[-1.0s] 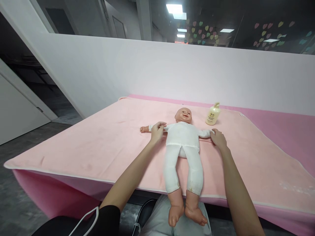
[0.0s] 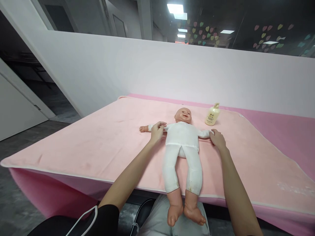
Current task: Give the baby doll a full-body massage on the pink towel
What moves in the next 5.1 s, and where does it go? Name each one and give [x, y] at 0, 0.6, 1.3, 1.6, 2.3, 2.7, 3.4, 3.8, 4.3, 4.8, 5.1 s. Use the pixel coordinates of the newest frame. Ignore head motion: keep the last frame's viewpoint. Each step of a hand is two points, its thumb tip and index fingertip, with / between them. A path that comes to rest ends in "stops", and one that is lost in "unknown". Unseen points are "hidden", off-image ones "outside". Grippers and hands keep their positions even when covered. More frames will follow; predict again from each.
left hand: [163, 127]/[167, 125] [164, 128]/[167, 126] [166, 131]/[165, 135] [161, 129]/[161, 131] [148, 126]/[148, 126] [150, 126]/[145, 121] [158, 126]/[159, 122] [159, 127]/[160, 125] [160, 128]/[159, 132] [167, 124]/[166, 120] [170, 120]/[167, 112]
right hand: [211, 133]/[211, 130] [211, 133]/[212, 130] [205, 178]/[200, 170] [204, 186]/[196, 172] [206, 194]/[202, 189] [205, 199]/[200, 190] [204, 199]/[199, 190] [203, 199]/[200, 190] [213, 168]/[211, 166] unknown

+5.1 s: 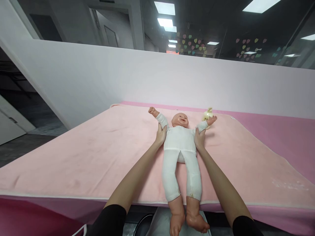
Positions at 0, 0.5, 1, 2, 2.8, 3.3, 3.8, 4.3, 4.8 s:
left hand: [166, 127]/[162, 119] [168, 129]/[169, 128] [167, 132]/[169, 130] [165, 140]/[166, 136] [166, 130]/[162, 125] [168, 132]/[169, 132] [162, 139]/[161, 135] [167, 131]/[164, 126] [167, 130]/[165, 127]
right hand: [198, 129]/[199, 128] [193, 132]/[195, 131] [191, 134]/[193, 135] [198, 141]/[197, 137] [196, 132]/[195, 131] [192, 135]/[193, 130] [198, 144]/[197, 139] [196, 136]/[195, 133] [191, 133]/[192, 132]

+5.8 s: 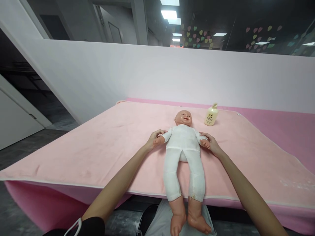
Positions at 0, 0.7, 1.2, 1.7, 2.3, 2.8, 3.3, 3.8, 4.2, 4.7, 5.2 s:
left hand: [165, 137]/[163, 136] [165, 137]/[163, 136] [166, 138]/[163, 136] [165, 138]/[163, 136] [167, 127]/[165, 123] [171, 125]/[171, 126] [167, 141]/[165, 137] [171, 124]/[169, 121] [171, 126]/[169, 123] [172, 125]/[169, 123] [167, 132]/[167, 127]
right hand: [199, 142]/[200, 137] [200, 141]/[200, 137] [199, 141]/[200, 137] [199, 142]/[200, 137] [199, 131]/[199, 131] [192, 129]/[194, 130] [200, 141]/[199, 137] unknown

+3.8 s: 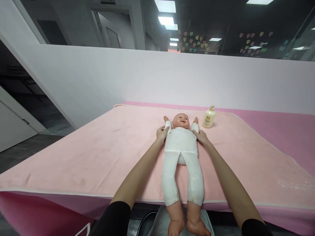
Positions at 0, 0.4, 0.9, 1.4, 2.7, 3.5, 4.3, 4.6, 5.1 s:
left hand: [169, 127]/[167, 124] [169, 129]/[167, 126] [170, 128]/[167, 126] [165, 135]/[164, 130] [169, 127]/[166, 125] [165, 132]/[163, 128] [166, 139]/[163, 131] [152, 133]/[149, 132] [146, 135]/[140, 134]

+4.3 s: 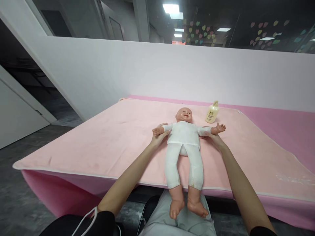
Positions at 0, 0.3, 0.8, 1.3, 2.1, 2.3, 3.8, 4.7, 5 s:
left hand: [170, 131]/[166, 124] [156, 125]/[153, 125] [150, 127]/[145, 127] [144, 129]/[144, 125] stops
right hand: [204, 132]/[204, 127] [220, 129]/[221, 130] [220, 132]/[224, 133] [226, 138]/[225, 135] stops

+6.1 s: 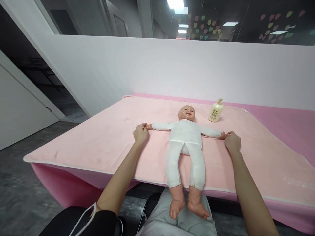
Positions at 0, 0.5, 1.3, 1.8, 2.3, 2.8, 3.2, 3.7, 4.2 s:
right hand: [228, 135]/[227, 134] [227, 134]/[227, 134] [228, 135]/[228, 134] [229, 136]/[227, 134] [228, 135]/[227, 134] [228, 134]/[227, 134] [230, 135]/[228, 134] [229, 132]/[226, 130] [206, 137]/[204, 141]

